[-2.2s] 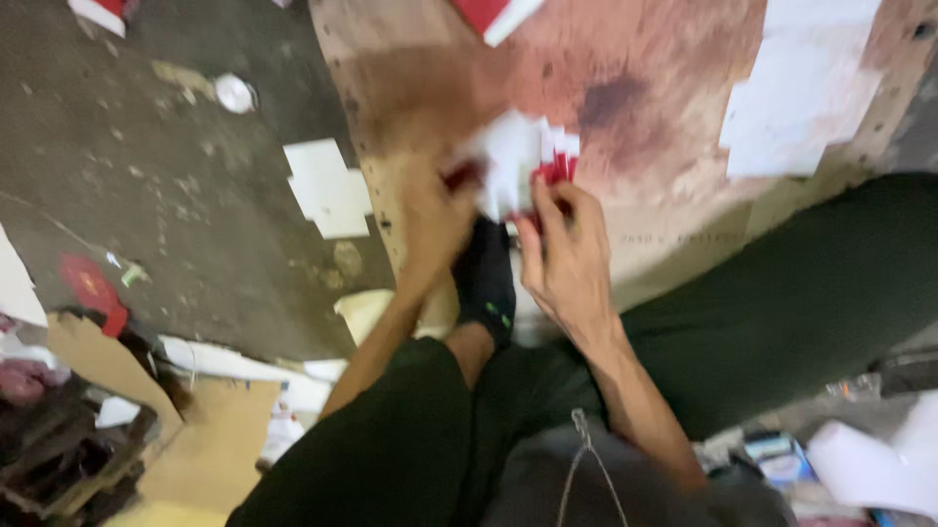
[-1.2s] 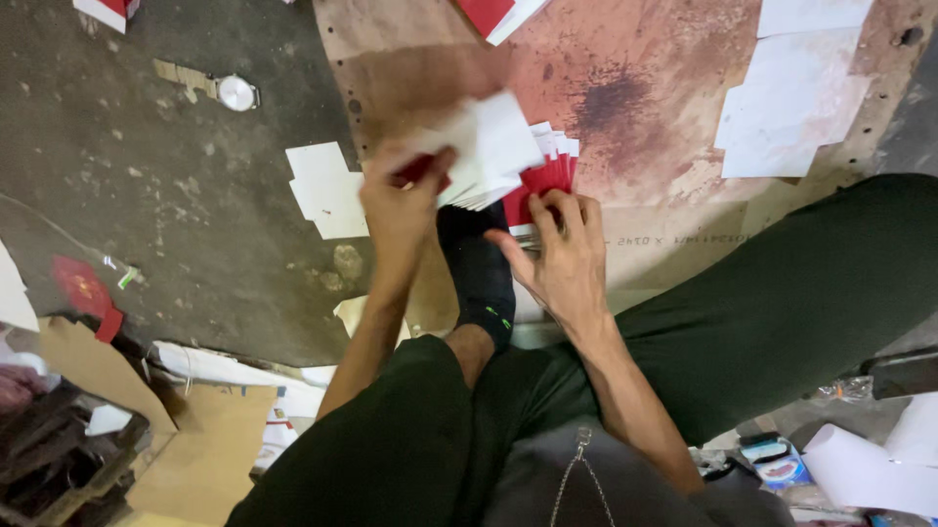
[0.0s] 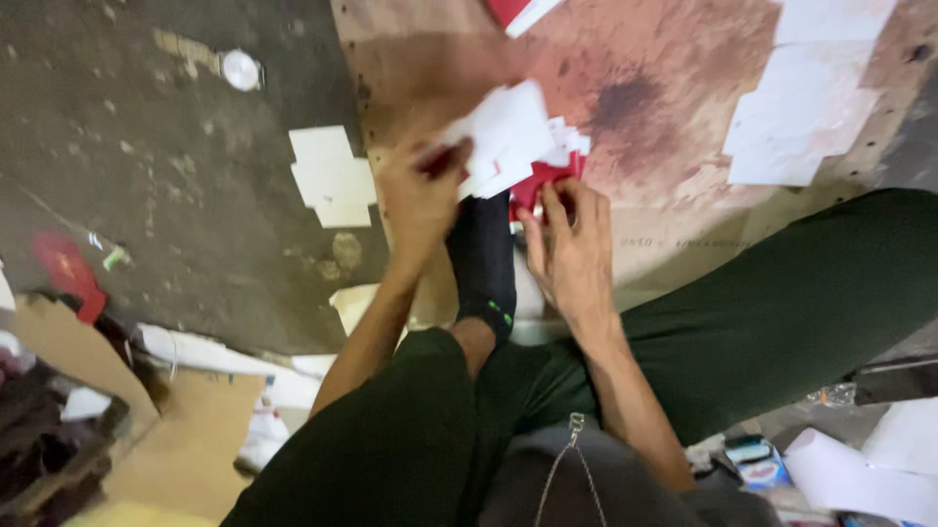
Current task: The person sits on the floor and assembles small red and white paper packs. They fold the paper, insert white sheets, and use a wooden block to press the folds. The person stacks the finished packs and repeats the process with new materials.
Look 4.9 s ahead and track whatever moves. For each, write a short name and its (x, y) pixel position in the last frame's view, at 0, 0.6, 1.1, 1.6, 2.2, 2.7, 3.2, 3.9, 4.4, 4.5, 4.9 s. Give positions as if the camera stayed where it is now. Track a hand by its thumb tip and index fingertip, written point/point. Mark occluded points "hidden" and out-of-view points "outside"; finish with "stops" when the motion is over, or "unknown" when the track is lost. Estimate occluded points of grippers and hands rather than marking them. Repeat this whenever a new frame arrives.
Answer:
stack of folded red paper packs: (551, 173) (551, 173) (551, 173) (540, 196) (540, 216) stops
small bunch of red and white paper blanks: (491, 142) (508, 136) (516, 188) hidden hidden hidden hidden hidden hidden hidden hidden
bunch of red and white paper blanks: (520, 12) (520, 12) (520, 12) (520, 12) outside (525, 40) (562, 193) (507, 165) (502, 170) (518, 210) (508, 154)
left hand: (497, 181)/(480, 169) (486, 177)/(483, 159) (511, 193)/(501, 171) (534, 196)/(552, 155) (529, 224)/(506, 140) (479, 65)/(439, 26) (510, 230)/(520, 200) (476, 217)/(468, 177) (489, 238)/(483, 193) (496, 239)/(493, 202) (482, 235)/(482, 199)
right hand: (539, 227)/(552, 193) (540, 220)/(552, 198) (550, 213)/(554, 197) (564, 209)/(558, 159) outside (573, 68)/(619, 11) (574, 191)/(580, 187) (575, 331)/(588, 278) (556, 230)/(565, 199) (560, 222)/(567, 190) (561, 223)/(573, 198)

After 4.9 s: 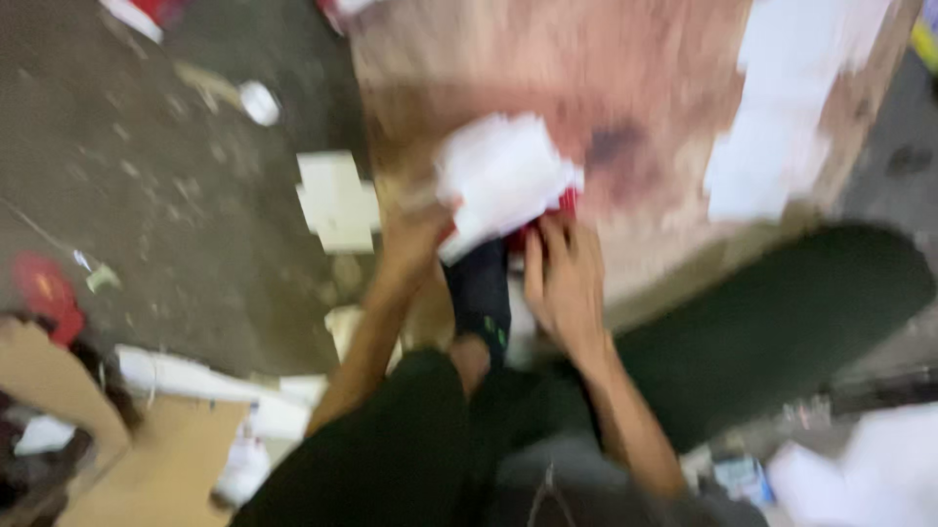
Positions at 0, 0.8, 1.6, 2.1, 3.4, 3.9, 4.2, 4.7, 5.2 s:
bunch of red and white paper blanks: (495, 179) (492, 215) (489, 184) (481, 183) (483, 170) (495, 202) (491, 226) stops
left hand: (471, 255)/(471, 222) (477, 226)/(471, 201) (477, 200)/(471, 167) (462, 205)/(460, 176) (483, 245)/(467, 213) (483, 243)/(466, 210) (482, 210)/(464, 177) (486, 209)/(464, 175) (481, 225)/(459, 189)
right hand: (547, 237)/(557, 215) (534, 234)/(550, 207) (525, 221)/(543, 192) (521, 232)/(545, 196) (526, 241)/(537, 215) (521, 244)/(536, 216) (527, 232)/(539, 205) stops

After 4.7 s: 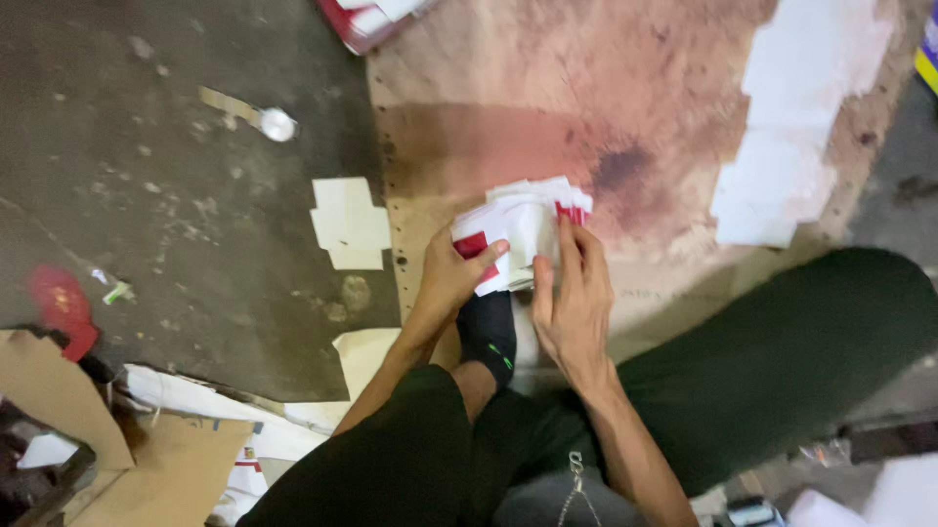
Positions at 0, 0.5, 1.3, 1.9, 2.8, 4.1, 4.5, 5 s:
bunch of red and white paper blanks: (501, 244) (499, 245) (488, 211) (487, 216) (496, 207) (479, 222) (500, 243) (462, 205)
left hand: (497, 229)/(476, 196) (491, 245)/(470, 209) (485, 244)/(460, 216) (478, 215)/(466, 188) (485, 214)/(461, 189) (474, 213)/(463, 192) (487, 239)/(474, 221) (477, 218)/(453, 204)
right hand: (536, 254)/(547, 225) (530, 254)/(542, 227) (526, 257)/(545, 226) (524, 274)/(539, 249) (525, 249)/(543, 214) (529, 263)/(540, 235) (532, 262)/(536, 239) (527, 273)/(542, 251)

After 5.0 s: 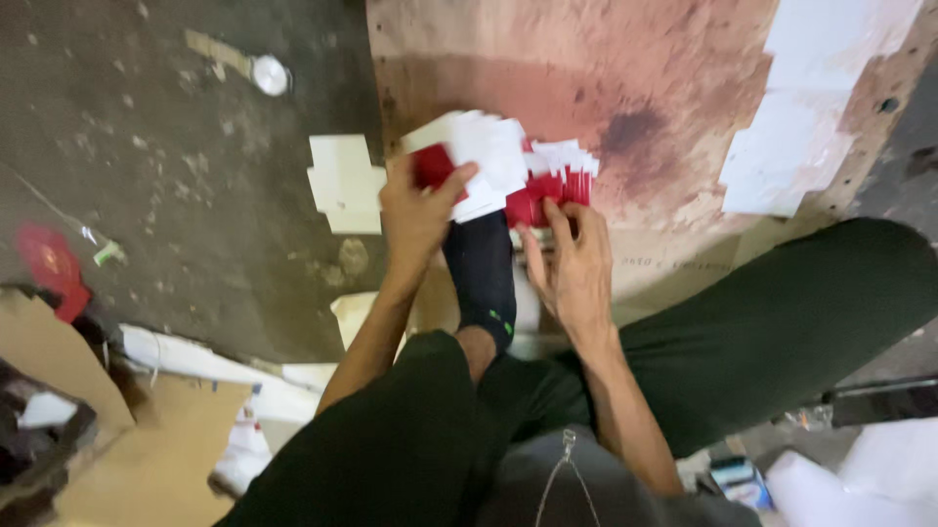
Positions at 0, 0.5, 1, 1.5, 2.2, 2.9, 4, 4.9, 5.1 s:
stack of folded red paper packs: (554, 187) (554, 187) (554, 187) (554, 187) (525, 174) (509, 199) (505, 197) (576, 222) (571, 221)
bunch of red and white paper blanks: (466, 164) (480, 179) (430, 170) (409, 158) hidden hidden hidden hidden hidden
left hand: (482, 177)/(456, 163) (493, 189)/(461, 192) (454, 180)/(433, 173) (450, 161)/(442, 147) (519, 186)/(506, 142) (532, 229)/(508, 114) (540, 202)/(545, 194) (579, 253)/(560, 127) (569, 241)/(565, 148)
right hand: (531, 234)/(547, 211) (539, 228)/(565, 200) (526, 228)/(551, 208) (510, 225)/(536, 192) (545, 220)/(540, 189) (566, 211)/(608, 181) (557, 203)/(586, 148) (653, 240)/(633, 150) (648, 250)/(629, 147)

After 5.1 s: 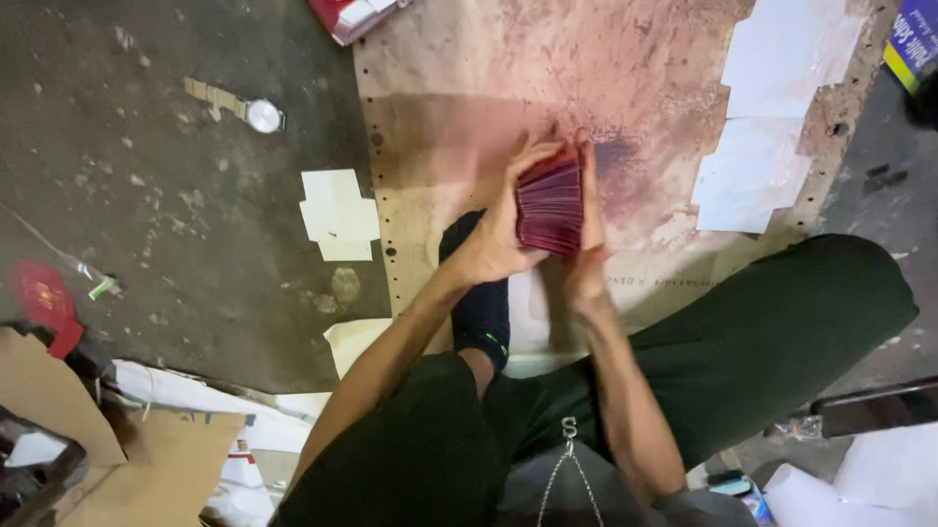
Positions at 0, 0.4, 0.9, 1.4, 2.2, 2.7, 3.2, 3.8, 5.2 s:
stack of folded red paper packs: (550, 205) (554, 161) (524, 204) (504, 183) (522, 209) (516, 179) (507, 194) (509, 187) (525, 189)
left hand: (554, 243)/(547, 155) (529, 237)/(545, 143) (530, 205)/(527, 181) (504, 223)/(502, 148) (514, 208)/(494, 147) (516, 221)/(495, 140) (492, 168)/(490, 142) (488, 138)/(475, 117) (505, 156)/(507, 141)
right hand: (625, 246)/(606, 153) (500, 283)/(536, 192) (559, 184)/(560, 150) (483, 257)/(522, 171) (546, 238)/(608, 142) (518, 207)/(574, 132) (485, 230)/(525, 160) (551, 158)/(568, 140) (552, 158)/(557, 152)

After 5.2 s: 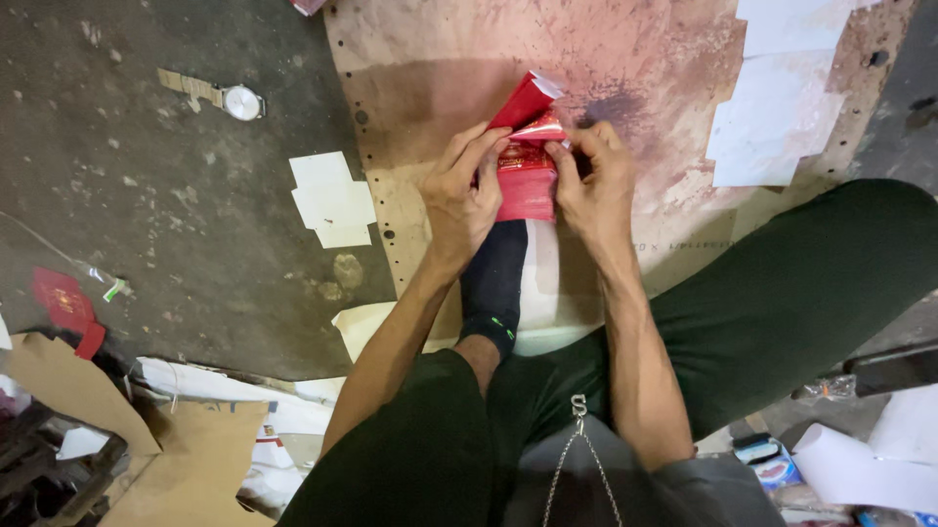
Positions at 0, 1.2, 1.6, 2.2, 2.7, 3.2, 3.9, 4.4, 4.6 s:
stack of folded red paper packs: (523, 179) (501, 192) (495, 187) (530, 168) (535, 170) (535, 173) (534, 170) (533, 173) (528, 174)
folded red paper pack: (536, 129) (553, 158) (556, 189) (881, 166) (776, 123) (771, 108) (766, 115) (790, 124) (817, 127)
left hand: (498, 146)/(498, 130) (495, 150)/(503, 136) (491, 114)/(489, 125) (488, 143)/(498, 103) (492, 147)/(513, 124) (489, 149)/(511, 127) (489, 146)/(510, 118) (512, 137)/(509, 105) (516, 133)/(510, 98)
right hand: (549, 143)/(555, 136) (592, 178)/(585, 172) (599, 202)/(593, 196) (857, 166)/(911, 144) (714, 127)/(770, 109) (675, 121)/(793, 94) (712, 140)/(824, 110) (767, 134)/(844, 113) (795, 136)/(864, 115)

